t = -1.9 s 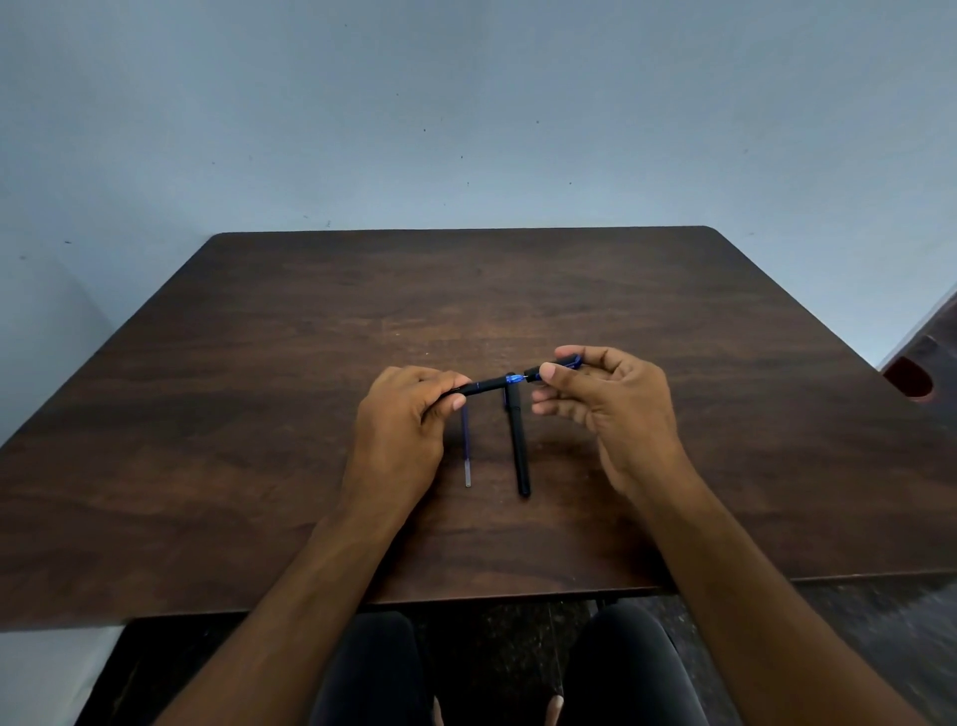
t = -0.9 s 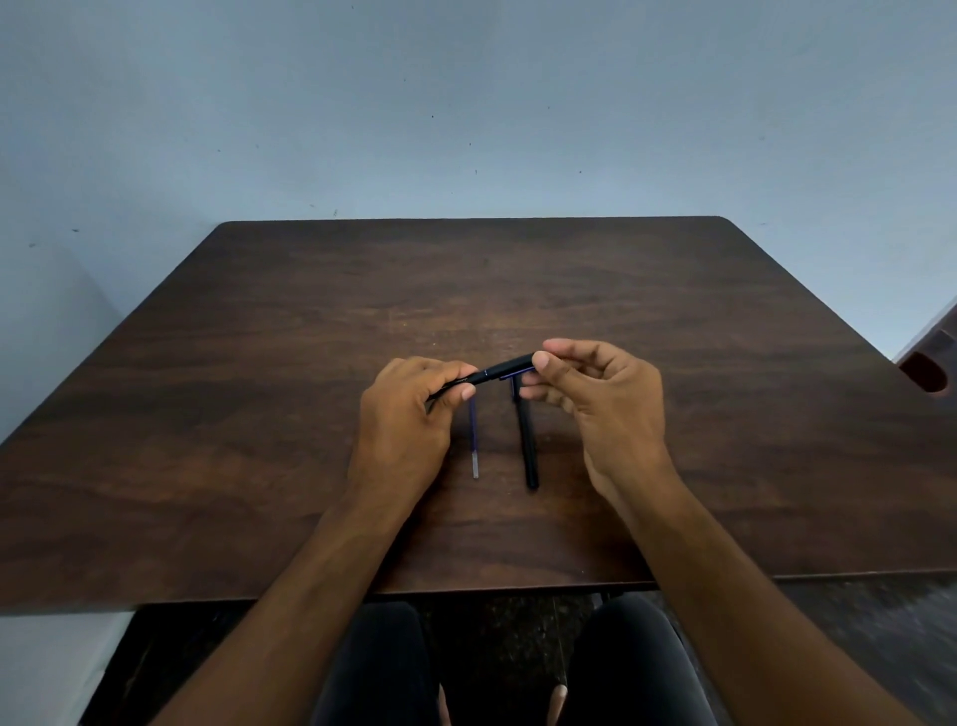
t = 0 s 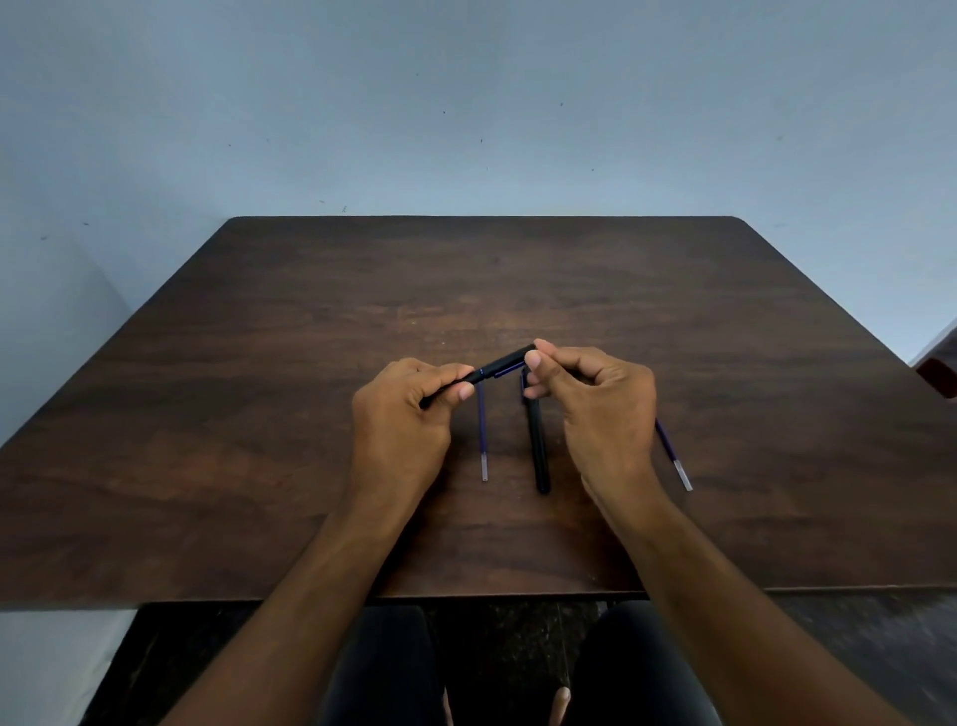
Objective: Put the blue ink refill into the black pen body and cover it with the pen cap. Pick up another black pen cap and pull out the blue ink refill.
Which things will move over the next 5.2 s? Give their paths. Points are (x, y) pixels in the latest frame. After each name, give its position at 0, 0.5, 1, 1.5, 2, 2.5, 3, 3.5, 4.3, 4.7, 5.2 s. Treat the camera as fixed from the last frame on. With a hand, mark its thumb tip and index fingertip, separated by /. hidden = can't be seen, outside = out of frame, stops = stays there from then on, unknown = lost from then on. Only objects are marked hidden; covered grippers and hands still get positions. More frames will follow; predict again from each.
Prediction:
black pen body with white lettering: (455, 385) (383, 372) (385, 405) (389, 411) hidden hidden hidden hidden hidden hidden (400, 417)
black pen cap with blue clip: (507, 361) (418, 325) (402, 378) (397, 378) (404, 368) stops
black pen body: (538, 448) (538, 448) (538, 448) (538, 448) (539, 446) (542, 400) (552, 412) (576, 420) (616, 432) (636, 448) (634, 460)
black pen cap with blue clip: (529, 389) (529, 389) (529, 389) (529, 389) (531, 382) (520, 350) (521, 345) (514, 344) (534, 345) (551, 384) (538, 397)
black and blue pen tip section: hidden hidden hidden hidden hidden hidden hidden hidden (577, 366) (593, 376) (587, 386)
left hand: (463, 384)/(466, 361) (405, 355)/(394, 344) (394, 392)/(381, 412) (417, 397)/(380, 413) (415, 373)/(395, 375) (516, 334)/(511, 337) (514, 345)/(520, 346) (509, 341)/(509, 343) (524, 333)/(515, 341) (554, 365)/(544, 374) (546, 377)/(529, 385)
right hand: (536, 356)/(540, 344) (541, 362)/(542, 351) (531, 375)/(528, 365) (538, 380)/(532, 376) (526, 386)/(544, 420) (521, 375)/(532, 383) (532, 365)/(514, 391) (522, 356)/(503, 373) (599, 387)/(564, 395) (610, 397)/(581, 411) (602, 409)/(575, 424)

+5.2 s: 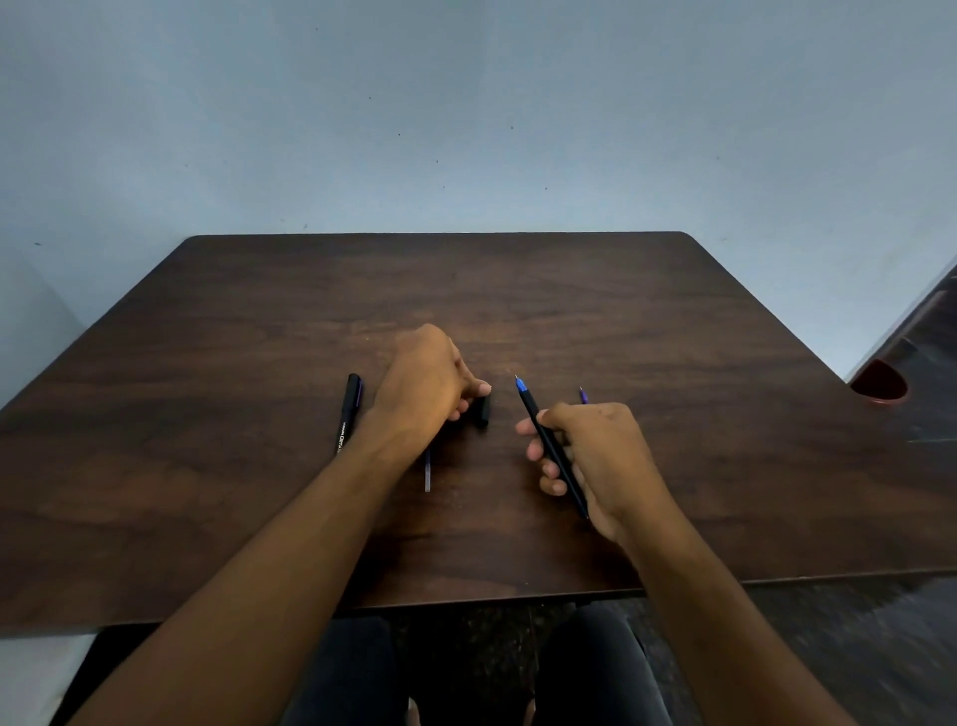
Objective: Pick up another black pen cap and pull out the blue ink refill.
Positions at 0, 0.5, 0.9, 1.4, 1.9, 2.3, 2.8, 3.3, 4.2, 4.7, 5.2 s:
black pen body: (565, 467) (536, 453) (536, 442) (535, 441) (534, 441) (532, 439) (527, 443) (529, 443) (534, 442) (551, 442) (569, 444)
black and blue pen tip section: (526, 397) (496, 376) (488, 373) (487, 373) (487, 372) (481, 368) (477, 369) (477, 370) (478, 363) (485, 360) (488, 409)
left hand: (492, 389)/(477, 398) (489, 375)/(502, 372) (499, 364)/(496, 371) (483, 372)/(496, 360) (485, 369)/(500, 360) (499, 356)/(487, 372) (496, 361)/(481, 375) (488, 369)/(494, 366) (487, 352)/(484, 363) (494, 344)/(487, 357) (502, 400)/(484, 407)
right hand: (541, 419)/(516, 434) (512, 401)/(486, 417) (506, 395)/(489, 418) (505, 397)/(489, 415) (507, 395)/(489, 413) (504, 393)/(486, 409) (499, 396)/(482, 412) (500, 396)/(483, 414) (504, 395)/(486, 407) (520, 396)/(504, 409) (537, 399)/(525, 409)

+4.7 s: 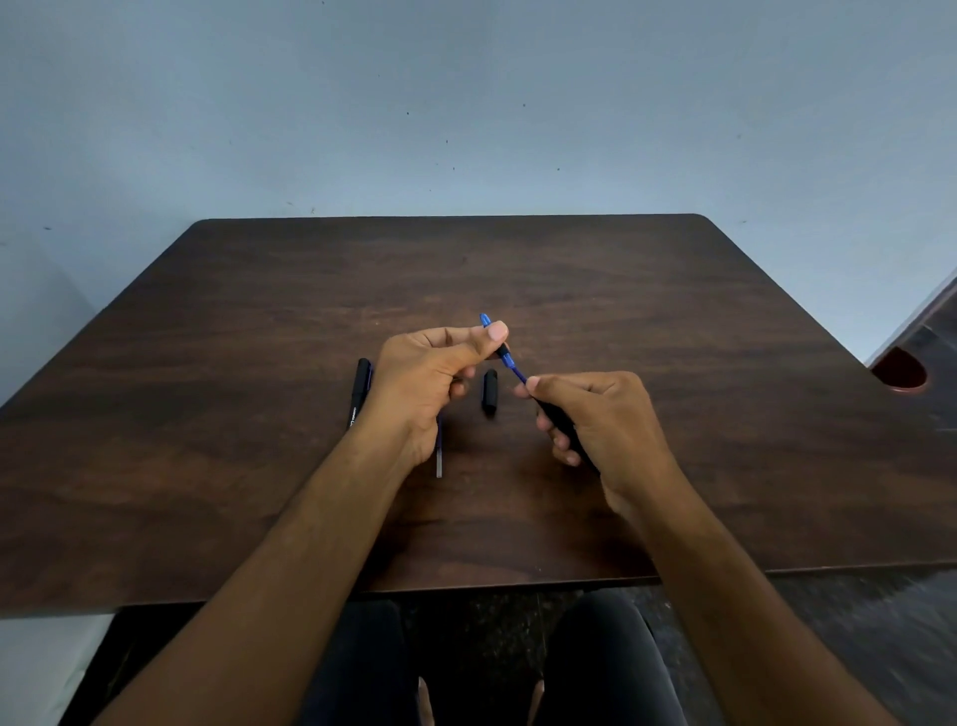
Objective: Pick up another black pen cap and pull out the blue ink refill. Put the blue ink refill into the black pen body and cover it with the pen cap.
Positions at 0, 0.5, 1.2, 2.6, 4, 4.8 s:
black pen body: (565, 427) (583, 429) (585, 432) (496, 416) (483, 396) (483, 399)
black and blue pen tip section: (498, 343) (501, 393) (500, 435) stops
blue ink refill: (520, 377) (539, 377) (538, 378) (534, 342) (618, 411) (621, 437)
left hand: (507, 327)/(499, 340) (514, 384)/(496, 392) (527, 408)/(483, 416) (509, 395)/(488, 347) (507, 387)/(505, 365) (508, 393)/(500, 368)
right hand: (533, 380)/(517, 393) (550, 384)/(537, 394) (552, 386)/(539, 397) (528, 359)/(506, 363) (604, 368)/(610, 382) (584, 403)/(614, 417)

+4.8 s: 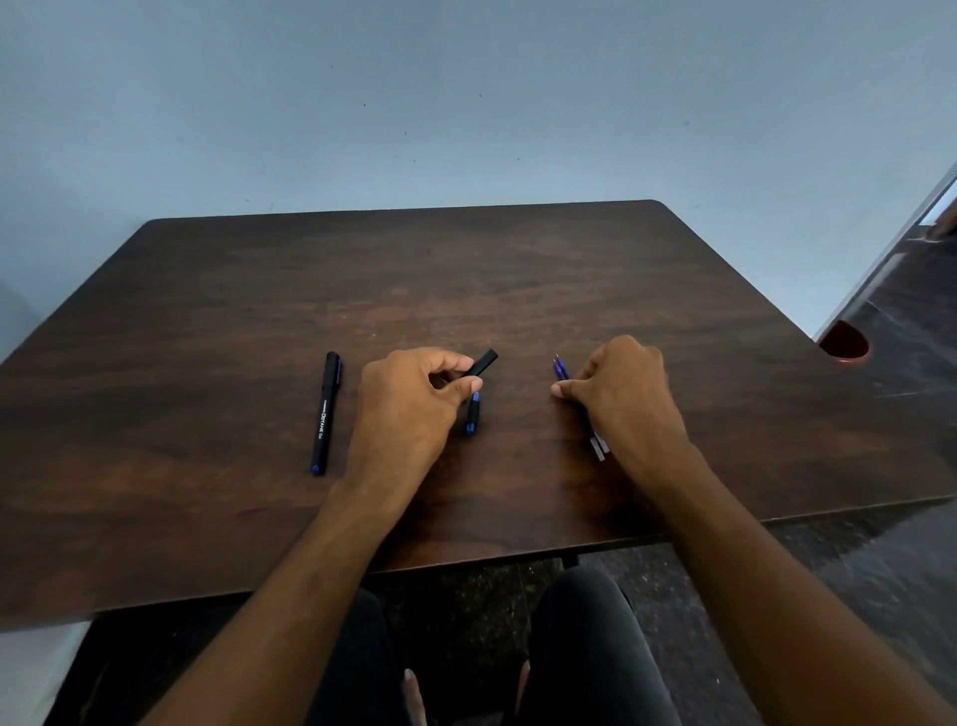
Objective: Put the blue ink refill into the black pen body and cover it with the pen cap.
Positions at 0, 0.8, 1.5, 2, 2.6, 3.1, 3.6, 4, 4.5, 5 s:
black pen body: (453, 383) (442, 386) (360, 381) (344, 402) (339, 394) (369, 393) (371, 395) (377, 386) stops
blue ink refill: (588, 413) (585, 414) (572, 406) (559, 399) (559, 399) (559, 399) (559, 399) (559, 399) (559, 399) hidden
blue ink refill: hidden hidden (410, 410) (405, 414) (415, 408) (475, 309) (466, 320) (437, 343) (431, 350) (424, 355)
left hand: (477, 376)/(468, 353) (466, 377)/(459, 357) (390, 375)/(375, 350) (368, 394)/(354, 371) (358, 384)/(348, 361) (383, 391)/(380, 365) (386, 393)/(385, 367) (392, 384)/(392, 360) stops
right hand: (551, 383)/(580, 395) (558, 378)/(580, 394) (457, 373)/(466, 387) (409, 392)/(418, 385) (387, 398)/(417, 397) (481, 308)/(484, 322) (473, 318)/(469, 326) (437, 346)/(438, 357) (428, 353)/(428, 359) (429, 340)/(435, 356)

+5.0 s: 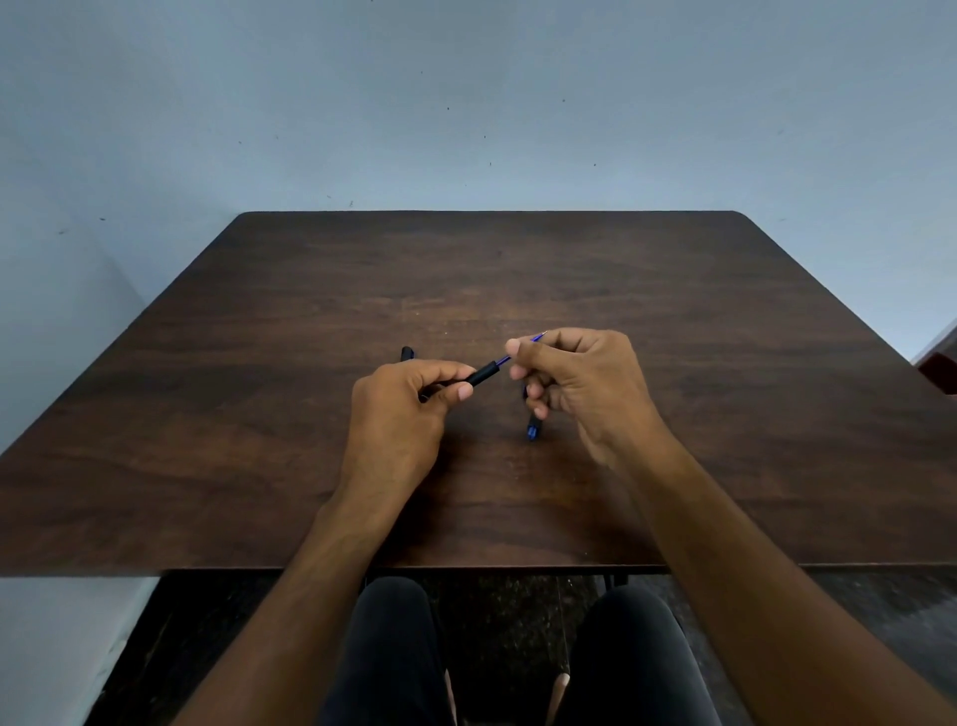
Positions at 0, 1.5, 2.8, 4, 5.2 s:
black and blue pen tip section: (534, 425) (539, 411) (547, 339) (524, 360) (510, 368)
right hand: (510, 344)/(514, 361) (529, 409)/(550, 429) (539, 346)/(527, 349) (513, 370)/(503, 367) (524, 360)/(522, 362)

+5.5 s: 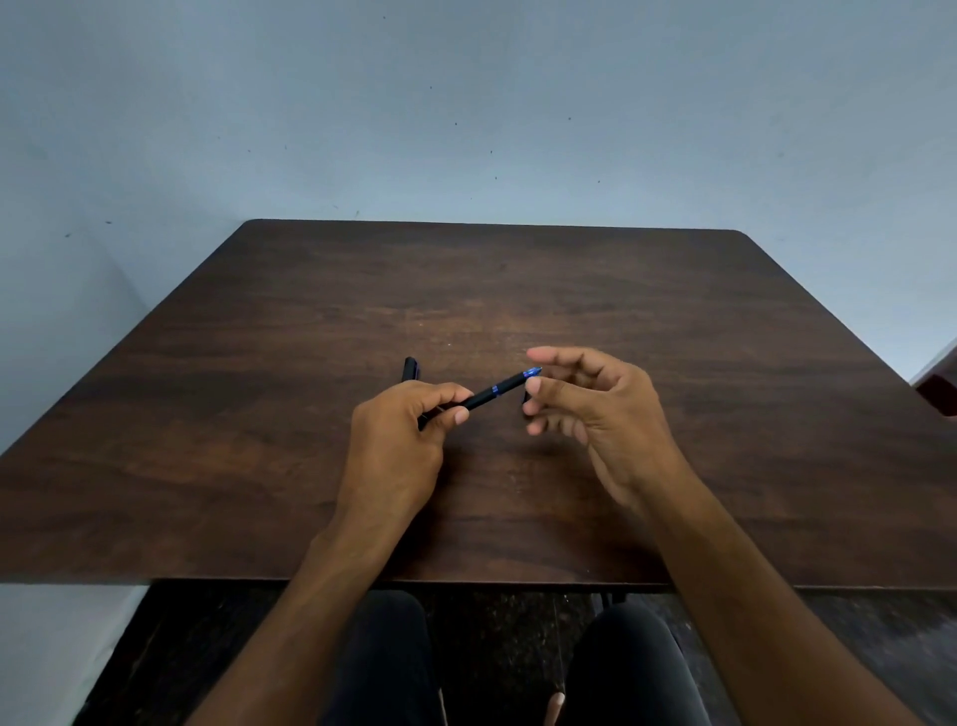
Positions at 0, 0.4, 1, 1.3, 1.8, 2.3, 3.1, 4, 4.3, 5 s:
black and blue pen tip section: (516, 380) (517, 382) (514, 384) (516, 382) (518, 380) (519, 376) (521, 379) (520, 377) (517, 370) (503, 359)
left hand: (459, 410)/(467, 384) (460, 410)/(469, 385) (458, 409)/(469, 385) (456, 409)/(466, 385) (460, 408)/(467, 382) (459, 405)/(467, 379) (465, 407)/(470, 379) (465, 407)/(472, 378) (459, 402)/(466, 375) (447, 395)/(452, 368)
right hand: (531, 384)/(530, 359) (530, 377)/(529, 381) (524, 380)/(524, 382) (521, 394)/(518, 368) (527, 387)/(524, 359) (528, 380)/(530, 355) (525, 376)/(528, 361) (530, 366)/(526, 364) (527, 369)/(523, 354) (545, 342)/(542, 361)

